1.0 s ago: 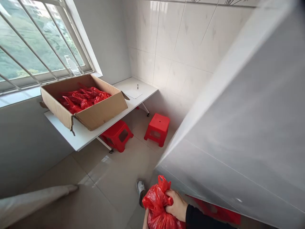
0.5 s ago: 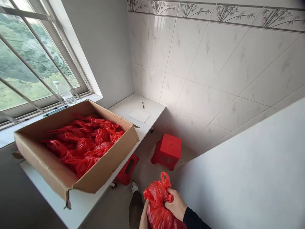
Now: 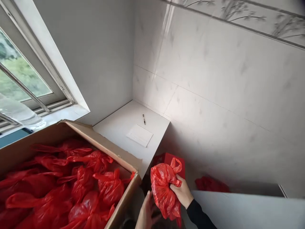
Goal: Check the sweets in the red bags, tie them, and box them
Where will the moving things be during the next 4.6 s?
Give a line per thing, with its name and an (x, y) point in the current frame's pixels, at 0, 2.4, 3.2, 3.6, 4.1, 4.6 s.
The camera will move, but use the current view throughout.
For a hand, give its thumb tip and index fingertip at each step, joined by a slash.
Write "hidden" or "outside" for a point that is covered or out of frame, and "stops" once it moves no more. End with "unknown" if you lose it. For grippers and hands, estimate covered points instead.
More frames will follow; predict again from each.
bunch of tied red plastic bags: (165, 186) (133, 114) stops
red plastic bag of sweets: hidden (137, 119) (138, 121) (154, 132) (160, 136) (161, 135)

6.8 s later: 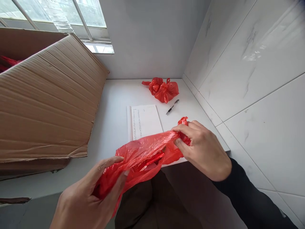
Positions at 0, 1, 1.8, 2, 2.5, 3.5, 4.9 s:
red plastic bag of sweets: (145, 158) (150, 148) (149, 147) (150, 150) (152, 157) (153, 157) (150, 157)
red and yellow biscuit packet: hidden hidden (157, 143) (161, 145) (163, 205) (153, 157) (157, 155)
dark red Coco sweet packet: hidden (137, 143) (136, 142) (136, 144) (137, 149) hidden (142, 160)
left hand: (121, 172)/(118, 166) (126, 133)/(124, 153) (126, 140)/(121, 162) (127, 142)/(129, 155) (130, 146)/(130, 159) unknown
right hand: (177, 137)/(173, 133) (154, 157)/(142, 153) (161, 149)/(155, 138) (160, 151)/(162, 151) (171, 224)/(162, 172) (166, 148)/(154, 141) (165, 154)/(163, 141)

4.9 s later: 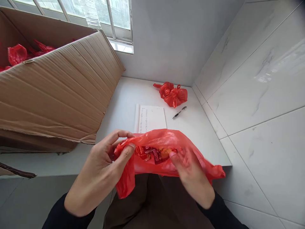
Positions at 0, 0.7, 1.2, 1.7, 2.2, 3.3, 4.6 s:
red plastic bag of sweets: (160, 153) (153, 152) (154, 151) (155, 152) (153, 151) (152, 154) (157, 155)
red and yellow biscuit packet: (164, 153) hidden hidden (167, 140) (167, 139) hidden (167, 150)
dark red Coco sweet packet: (153, 154) (154, 152) (158, 150) hidden hidden hidden (148, 159)
left hand: (141, 145)/(137, 139) (136, 138)/(129, 153) (138, 139)/(131, 154) (140, 142)/(129, 158) (139, 140)/(132, 154) (137, 143)/(132, 155) (144, 139)/(138, 138)
right hand: (173, 153)/(171, 141) (157, 148)/(153, 151) (162, 147)/(159, 152) (146, 156)/(143, 152) (143, 153)/(139, 150) (140, 162)/(139, 159) (168, 155)/(166, 149)

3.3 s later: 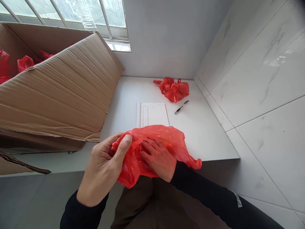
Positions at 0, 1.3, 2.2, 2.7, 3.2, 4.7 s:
red plastic bag of sweets: (152, 149) (157, 151) (163, 148) (169, 154) (171, 157) (169, 155)
dark red Coco sweet packet: hidden (146, 154) (151, 153) (152, 156) hidden (157, 160)
pink-red sweet with gold ends: hidden hidden hidden (174, 149) (165, 150) (168, 148)
left hand: (134, 140)/(131, 151) (141, 135)/(136, 135) (149, 137)/(145, 136) (149, 137)/(144, 130) (161, 145)/(158, 157) (155, 141)/(151, 148)
right hand: (143, 158)/(142, 155) (170, 150)/(167, 144) unknown

